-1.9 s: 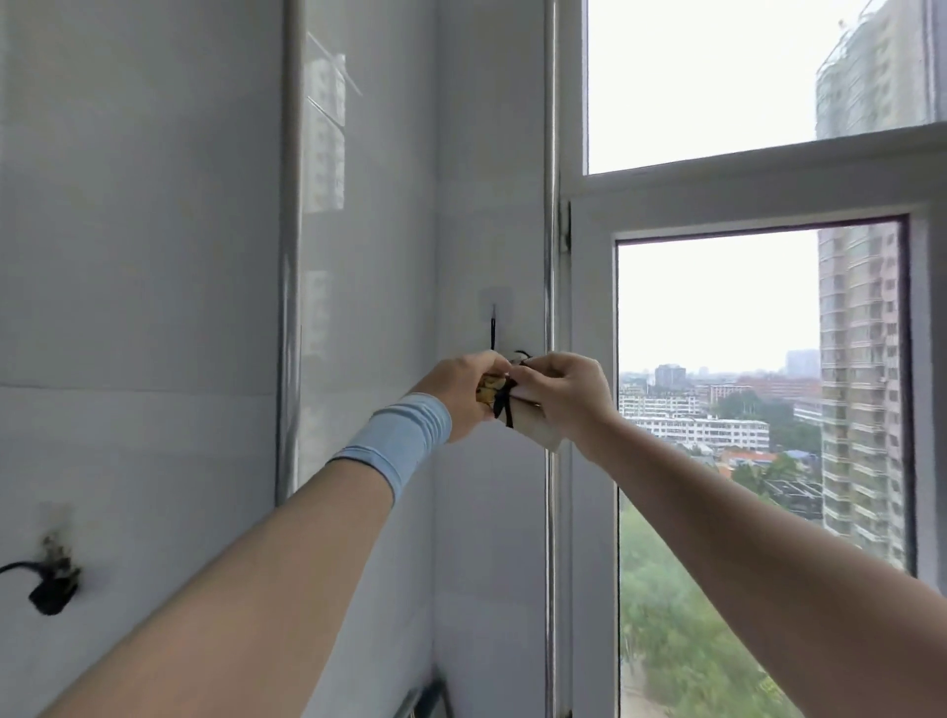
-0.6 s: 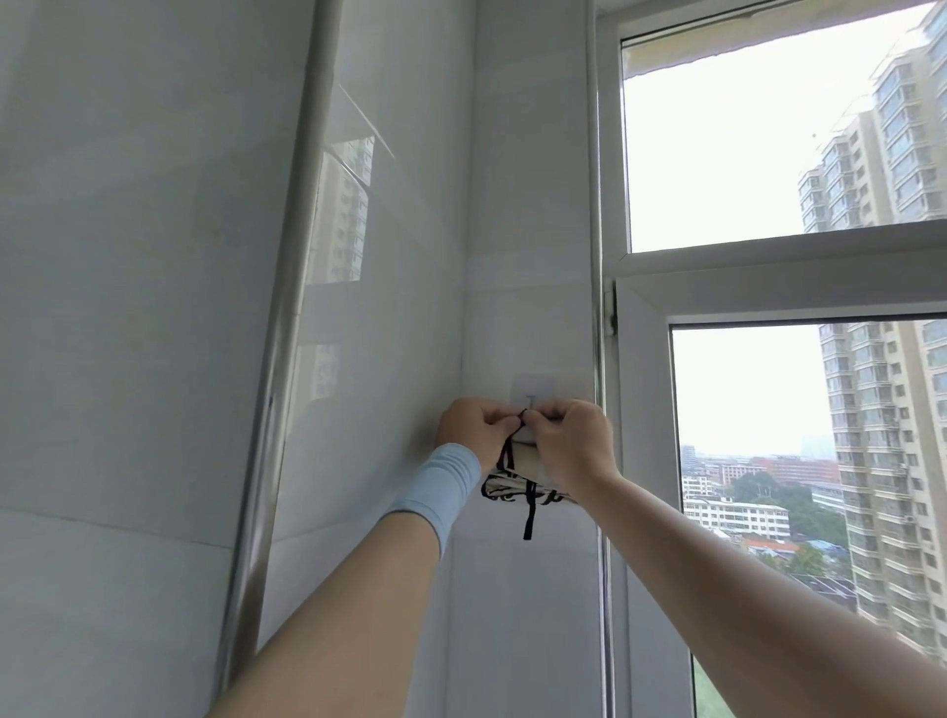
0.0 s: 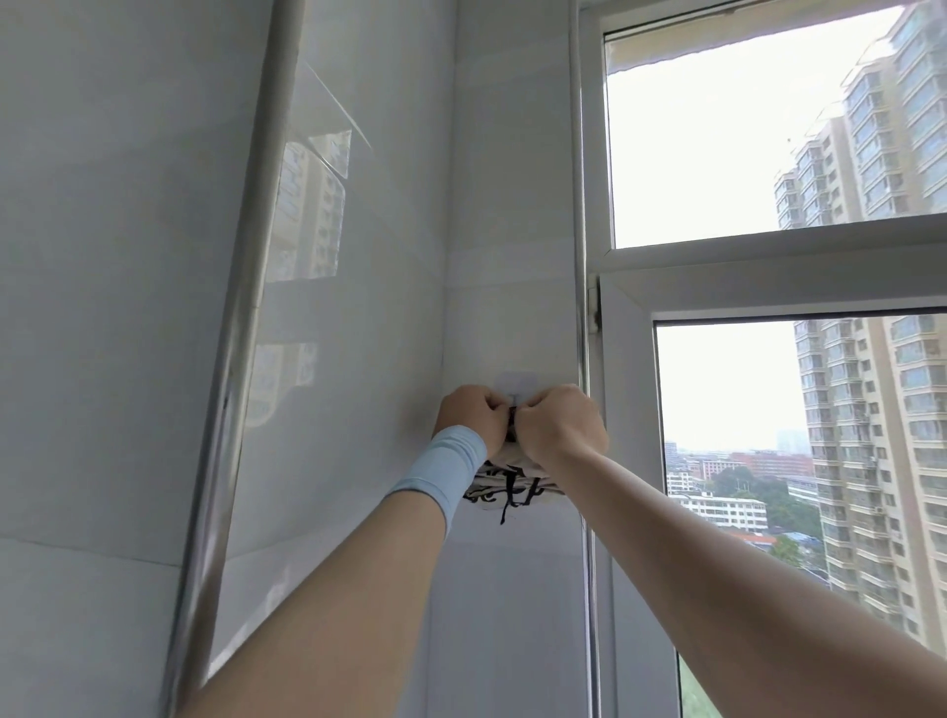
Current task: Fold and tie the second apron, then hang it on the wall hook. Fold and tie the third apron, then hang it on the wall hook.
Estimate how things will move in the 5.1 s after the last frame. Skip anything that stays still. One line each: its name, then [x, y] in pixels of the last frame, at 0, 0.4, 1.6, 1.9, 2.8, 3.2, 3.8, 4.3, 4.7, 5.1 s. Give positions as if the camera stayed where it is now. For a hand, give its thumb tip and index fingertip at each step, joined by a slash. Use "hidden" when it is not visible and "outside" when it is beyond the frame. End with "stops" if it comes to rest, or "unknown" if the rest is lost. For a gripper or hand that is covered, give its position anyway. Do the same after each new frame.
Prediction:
left hand: [497, 408]/[508, 420] [491, 424]/[497, 429] outside outside unknown
right hand: [536, 422]/[524, 433] [526, 429]/[521, 444] outside outside unknown

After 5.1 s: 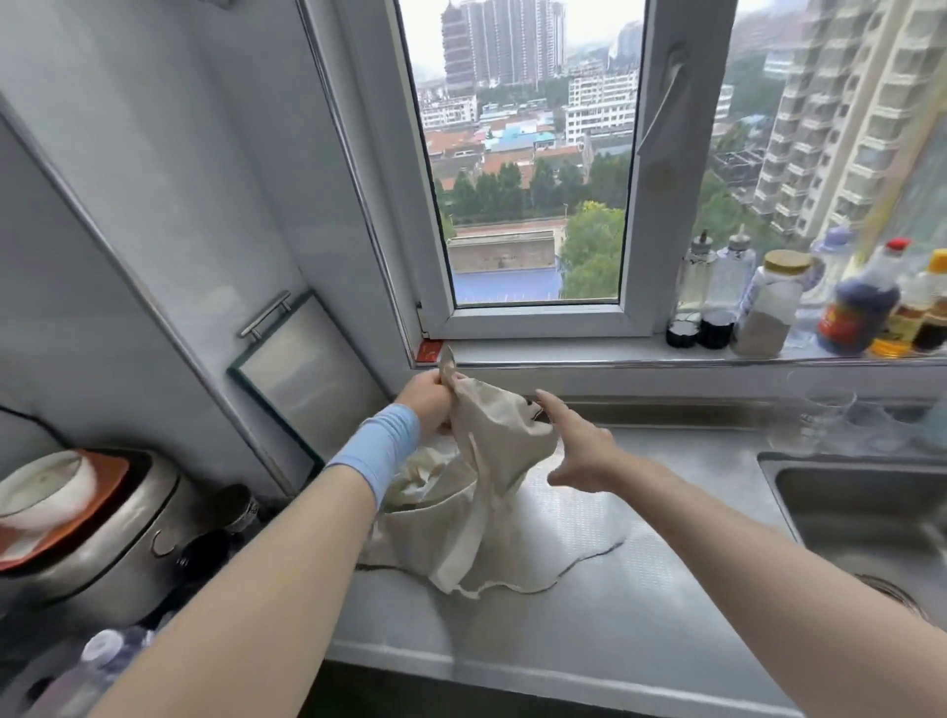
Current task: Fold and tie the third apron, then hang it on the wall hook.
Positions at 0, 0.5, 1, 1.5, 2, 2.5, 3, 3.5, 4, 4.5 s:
beige apron with utensil print: [459, 474] [369, 574] [458, 623] [498, 488] [523, 524] [534, 555] [545, 566] [534, 571] [529, 557] [535, 581]
left hand: [452, 389]/[472, 391] [264, 426]/[307, 422] [289, 376]/[339, 379] [434, 372]/[437, 376] [483, 466]/[485, 460] [509, 529]/[477, 489] [530, 574]/[502, 517] [512, 517]/[507, 492] [504, 483]/[506, 486] [489, 561]/[484, 570]
right hand: [555, 479]/[538, 403] [494, 375]/[484, 396] [540, 381]/[539, 345] [565, 362]/[580, 379] [550, 454]/[545, 439] [591, 525]/[585, 469] [561, 541]/[551, 500] [558, 501]/[544, 473] [510, 473]/[519, 481] [550, 566]/[560, 554]

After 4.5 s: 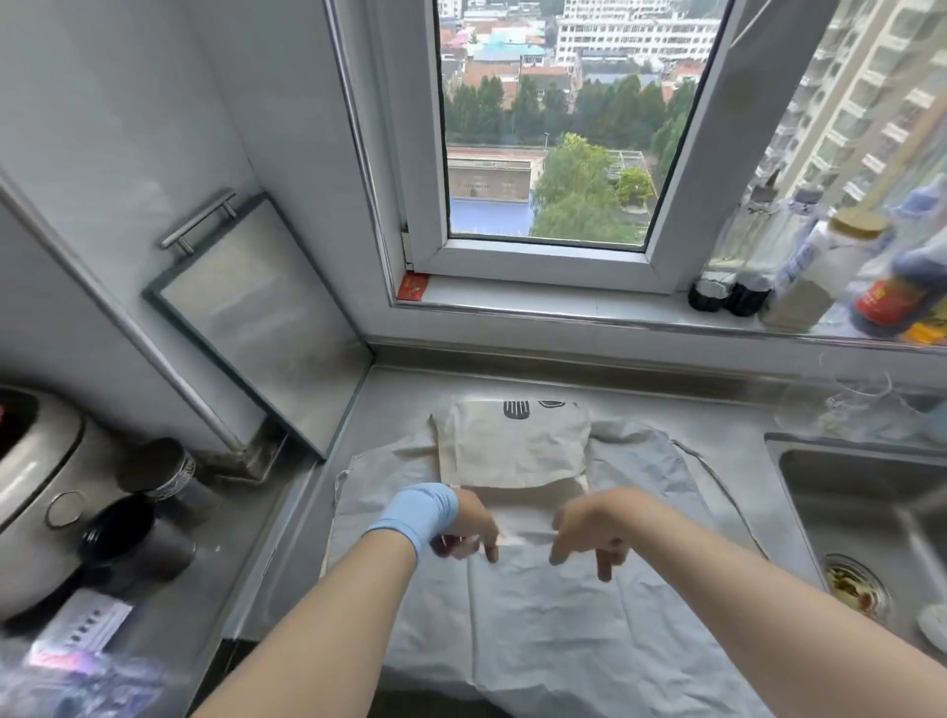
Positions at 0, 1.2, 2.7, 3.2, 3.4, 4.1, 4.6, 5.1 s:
beige apron with utensil print: [530, 563] [530, 551] [540, 534] [540, 534] [546, 533] [541, 526] [580, 528] [581, 540]
left hand: [489, 553]/[482, 561] [454, 402]/[449, 407] [437, 474]/[423, 437] [365, 547]/[340, 534] [357, 582]/[316, 564] [370, 560]/[371, 528] [576, 603]/[569, 555] [510, 597]/[510, 544]
right hand: [559, 560]/[564, 540] [574, 400]/[575, 404] [464, 466]/[467, 432] [463, 544]/[451, 517] [465, 583]/[459, 573] [443, 607]/[441, 586] [585, 548]/[584, 562] [593, 602]/[578, 572]

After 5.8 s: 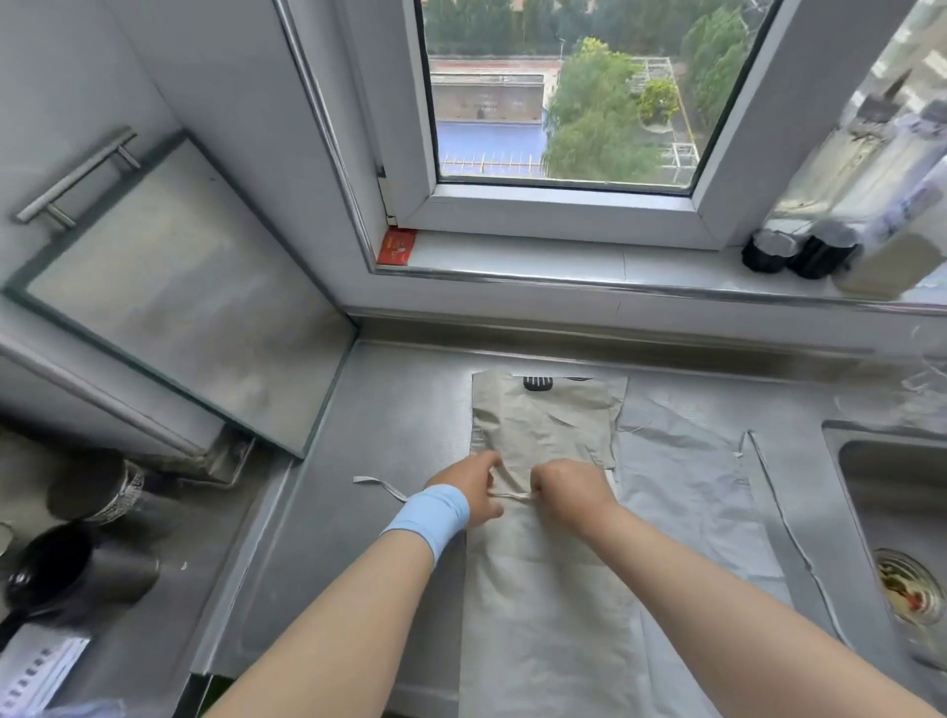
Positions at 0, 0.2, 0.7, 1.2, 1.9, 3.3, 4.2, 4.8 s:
beige apron with utensil print: [592, 555] [587, 544] [590, 537] [591, 529] [584, 505] [553, 522] [571, 546] [507, 542]
left hand: [498, 505]/[501, 467] [498, 498]/[500, 490] [535, 498]/[527, 489] [487, 343]/[495, 317] [478, 419]/[473, 421] [530, 497]/[511, 435] [652, 553]/[632, 537] [441, 599]/[443, 600]
right hand: [546, 483]/[536, 481] [562, 432]/[552, 434] [535, 478]/[541, 475] [599, 374]/[589, 380] [477, 373]/[499, 378] [572, 482]/[580, 440] [678, 583]/[677, 578] [546, 578]/[526, 562]

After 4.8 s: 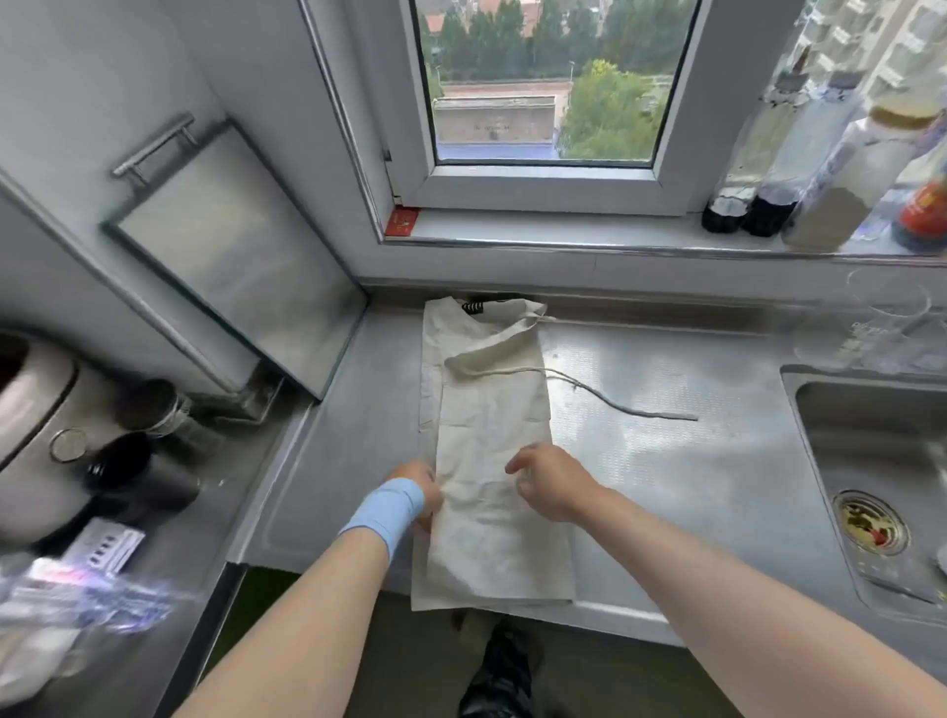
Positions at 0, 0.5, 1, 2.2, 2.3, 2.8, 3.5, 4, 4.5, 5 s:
beige apron with utensil print: [491, 456] [515, 482] [525, 472] [519, 461] [516, 451] [526, 448] [529, 436] [525, 428] [520, 438] [523, 428]
left hand: [434, 500]/[436, 503] [490, 490]/[482, 476] [529, 437]/[530, 440] [394, 368]/[378, 370] [429, 350]/[425, 344] [556, 350]/[560, 345] [563, 349]/[561, 338] [536, 316]/[542, 312] [561, 328]/[557, 331] [568, 306]/[565, 308]
right hand: [522, 478]/[507, 470] [546, 475]/[542, 474] [579, 404]/[574, 391] [482, 356]/[463, 337] [520, 345]/[496, 331] [580, 329]/[572, 333] [592, 318]/[585, 324] [598, 340]/[594, 332] [570, 351]/[577, 344] [569, 346]/[572, 353]

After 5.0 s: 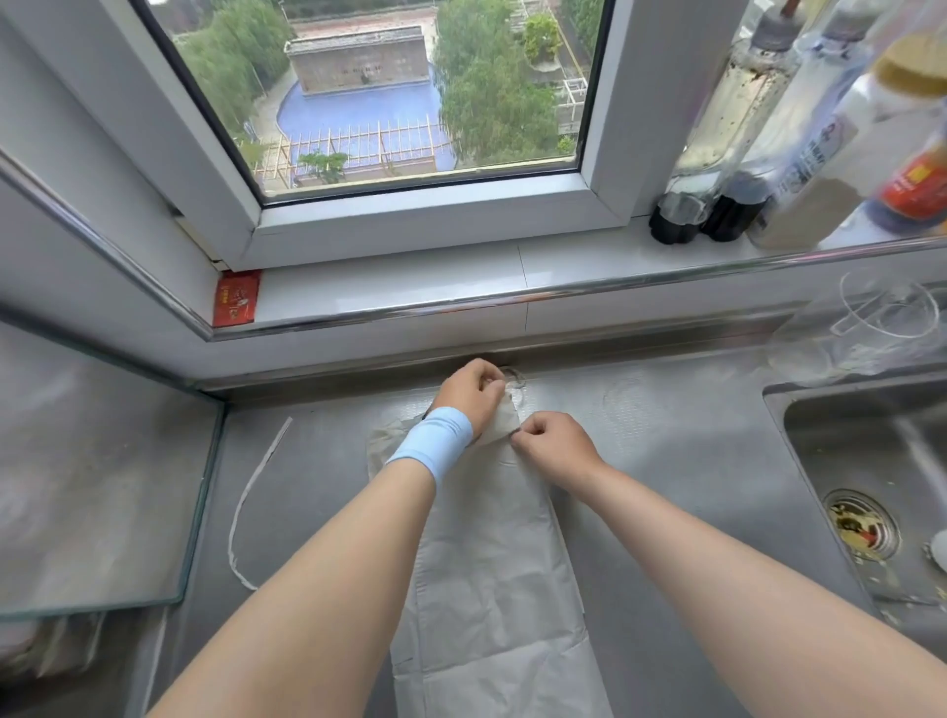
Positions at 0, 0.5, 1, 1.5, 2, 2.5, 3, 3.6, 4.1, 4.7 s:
beige apron with utensil print: [482, 570] [483, 575] [493, 587] [493, 579] [498, 576] [498, 576] [501, 564] [506, 559] stops
left hand: [505, 382]/[501, 383] [478, 381]/[476, 372] [483, 422]/[482, 422] [453, 365]/[456, 359] [463, 539]/[454, 447] [385, 442]/[383, 402] [380, 424]/[380, 427] [429, 460]/[415, 414] [437, 486]/[420, 429] [472, 689]/[468, 625]
right hand: [517, 437]/[525, 448] [495, 442]/[487, 449] [493, 442]/[495, 450] [502, 426]/[497, 429] [501, 446]/[496, 394] [478, 449]/[463, 397] [405, 411]/[413, 425] [468, 444]/[484, 396] [466, 468]/[475, 414] [534, 672]/[524, 583]

